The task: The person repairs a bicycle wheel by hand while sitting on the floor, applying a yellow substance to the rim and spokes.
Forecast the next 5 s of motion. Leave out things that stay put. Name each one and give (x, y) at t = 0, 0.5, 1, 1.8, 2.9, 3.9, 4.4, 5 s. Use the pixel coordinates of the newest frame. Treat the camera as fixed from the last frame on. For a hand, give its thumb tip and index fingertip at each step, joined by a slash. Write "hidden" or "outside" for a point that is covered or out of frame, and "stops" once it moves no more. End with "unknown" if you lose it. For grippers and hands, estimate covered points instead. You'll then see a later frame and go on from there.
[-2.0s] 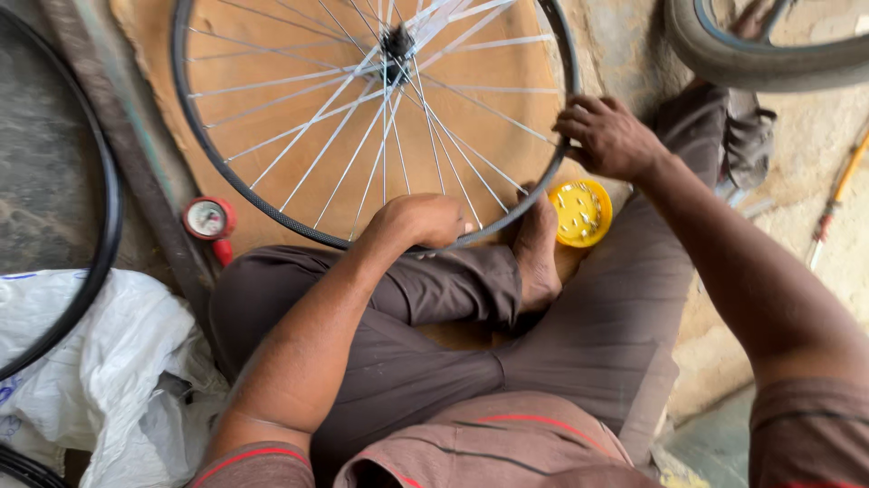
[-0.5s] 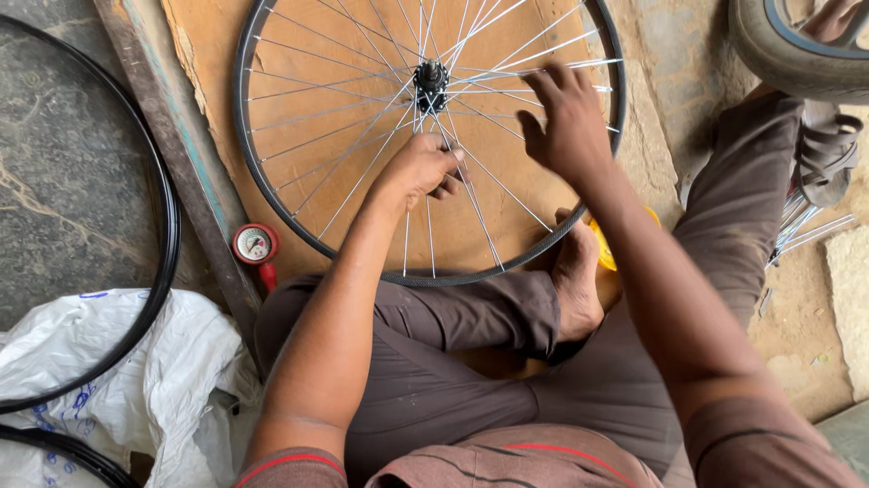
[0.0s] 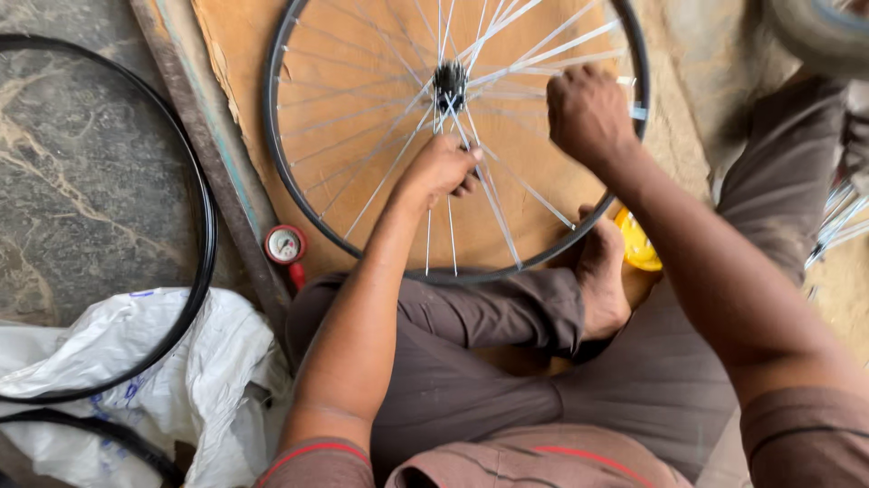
black bicycle wheel with silver spokes: (452, 89) (448, 102) (440, 116) (440, 111) (438, 86) (433, 91) (450, 96) (458, 99)
left hand: (481, 152)/(482, 158) (472, 142)/(474, 127) (465, 139)/(467, 144) (482, 149)/(489, 159) (479, 173)/(480, 171) (509, 204)/(506, 196) (546, 203)/(534, 197) (556, 211)/(546, 201)
right hand: (555, 101)/(558, 100) (540, 151)/(535, 126) (507, 173)/(506, 175) (521, 219)/(504, 226) (593, 223)/(600, 219) (594, 212)/(600, 209) (574, 223)/(573, 224) (582, 219)/(584, 222)

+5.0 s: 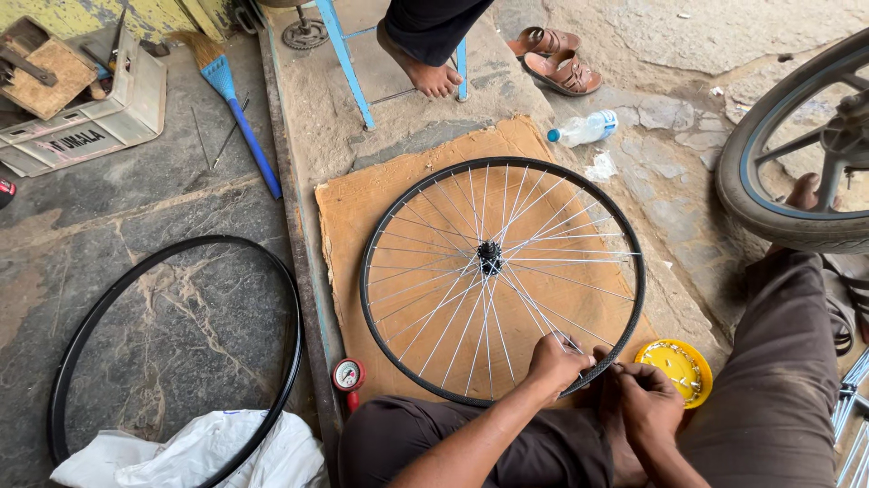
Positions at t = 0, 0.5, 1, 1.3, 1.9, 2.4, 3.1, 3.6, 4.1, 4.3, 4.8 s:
left hand: (591, 358)/(581, 349) (591, 358)/(580, 349) (593, 359)/(582, 348) (593, 358)/(584, 346) (604, 357)/(584, 344) (595, 351)/(576, 342) (586, 354)/(566, 346) (586, 353)/(569, 347) (571, 350)/(549, 335) (556, 357)/(536, 351) (573, 361)/(562, 362)
right hand: (619, 367)/(622, 370) (615, 371)/(621, 372) (611, 374)/(620, 375) (609, 371)/(608, 368) (628, 376)/(633, 366) (671, 387)/(673, 381) (674, 376)/(675, 373) (674, 376)/(673, 376) (663, 356)/(669, 343) (667, 348)/(664, 339) (625, 376)/(619, 374)

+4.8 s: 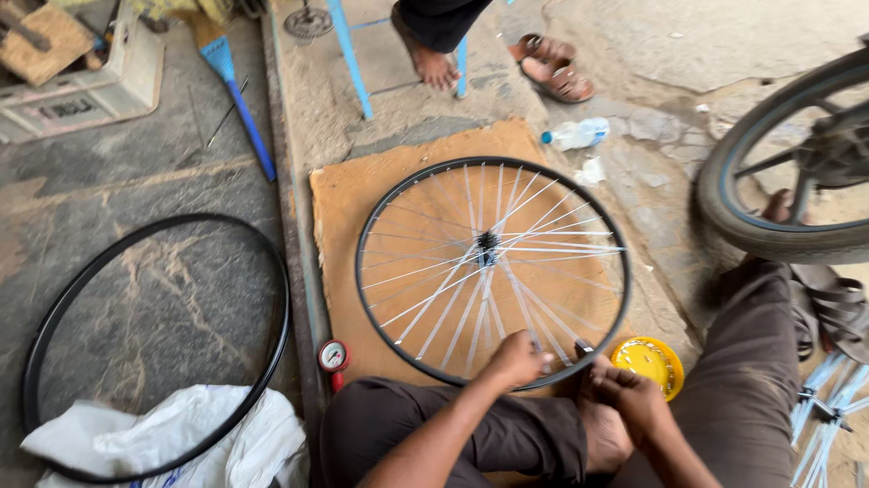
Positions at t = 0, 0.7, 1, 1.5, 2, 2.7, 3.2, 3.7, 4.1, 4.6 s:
left hand: (550, 360)/(539, 361) (567, 361)/(553, 343) (569, 364)/(554, 345) (568, 365)/(553, 347) (569, 364)/(554, 346) (572, 376)/(560, 385) (572, 377)/(559, 385) (562, 386)/(550, 394) (548, 394)/(533, 395) (523, 297)/(520, 302)
right hand: (600, 378)/(594, 376) (577, 387)/(579, 386) (574, 384)/(573, 386) (574, 384)/(578, 388) (576, 389)/(575, 389) (572, 396)/(571, 394) (572, 399)/(571, 400) (608, 379)/(608, 340) (598, 380)/(585, 343) (529, 387)/(530, 371)

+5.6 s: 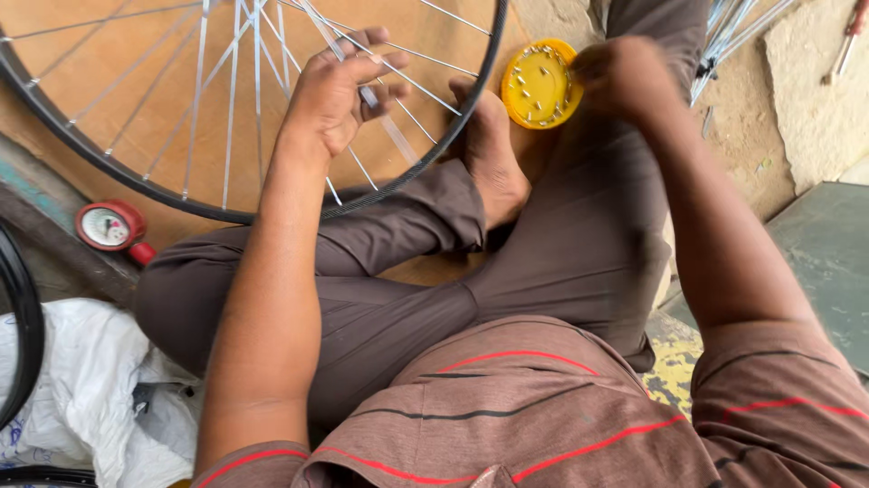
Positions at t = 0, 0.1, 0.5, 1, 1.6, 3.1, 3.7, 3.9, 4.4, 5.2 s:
black bicycle wheel with silver spokes: (244, 14) (240, 10) (236, 36) (233, 53) (229, 41) outside (254, 11) outside (277, 33) (272, 6)
left hand: (377, 62)/(378, 38) (391, 61)/(392, 51) (430, 90)/(420, 83) (432, 90)/(416, 86) (425, 95)/(413, 88) (466, 113)/(445, 94) (467, 149)/(451, 135) (453, 130)/(443, 124) (451, 102)/(440, 107) (461, 92)/(448, 91)
right hand: (575, 75)/(574, 63) (551, 94)/(551, 81) (536, 90)/(540, 81) (466, 118)/(463, 108) (452, 112)/(463, 103) (541, 90)/(544, 90) (500, 159)/(490, 146) (486, 149)/(466, 147) (490, 132)/(485, 126) (476, 129)/(485, 128)

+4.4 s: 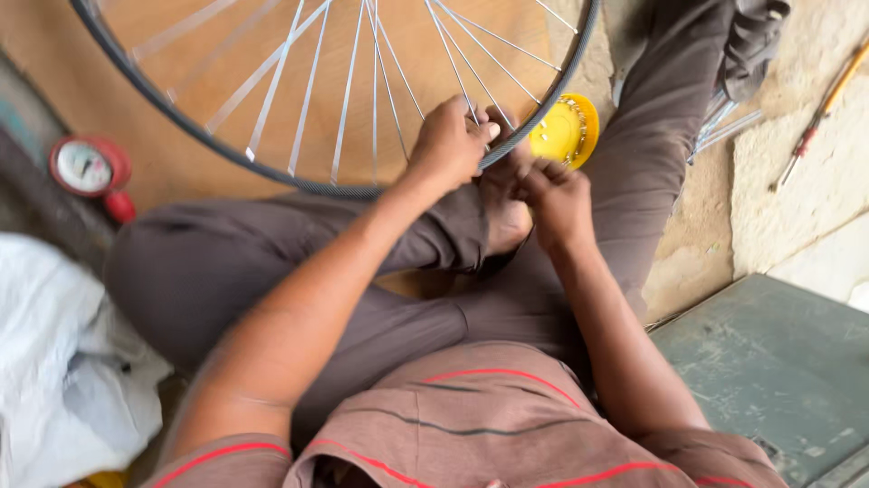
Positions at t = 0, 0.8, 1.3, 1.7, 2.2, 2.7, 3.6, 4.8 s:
black bicycle wheel with silver spokes: (339, 14) outside outside outside outside outside outside outside
left hand: (493, 134)/(479, 135) (507, 128)/(493, 123) (513, 139)/(505, 121) (529, 134)/(504, 135) (513, 138)/(492, 140) (528, 183)/(528, 167) (453, 167)/(450, 170) (723, 294)/(750, 236)
right hand: (519, 172)/(515, 165) (507, 166)/(516, 167) (512, 145)/(512, 140) (508, 162)/(510, 158) (498, 166)/(498, 163) (400, 115)/(373, 79) (20, 155)/outside outside

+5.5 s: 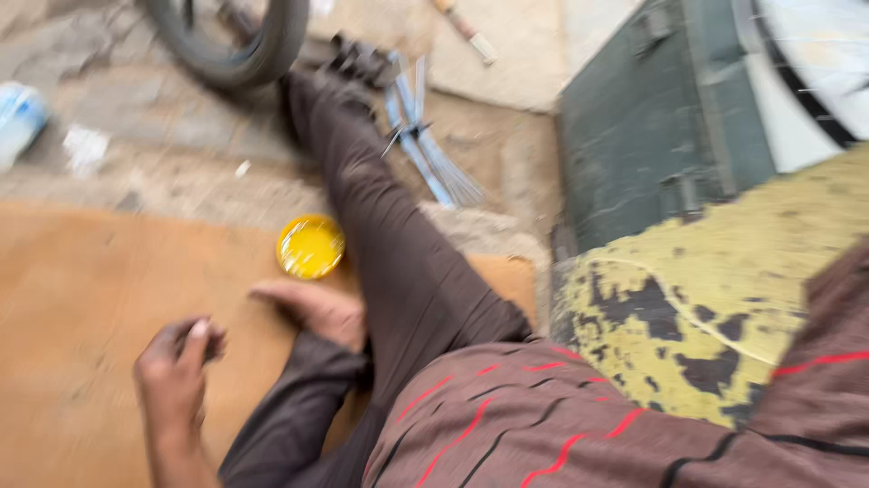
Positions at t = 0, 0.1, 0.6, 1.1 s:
left hand: (206, 319)/(211, 314) (221, 313)/(226, 307) (256, 299)/(261, 296) (185, 364)/(176, 365)
right hand: (282, 105)/(259, 84) (331, 118)/(312, 94) (496, 150)/(487, 118) (439, 150)/(425, 116)

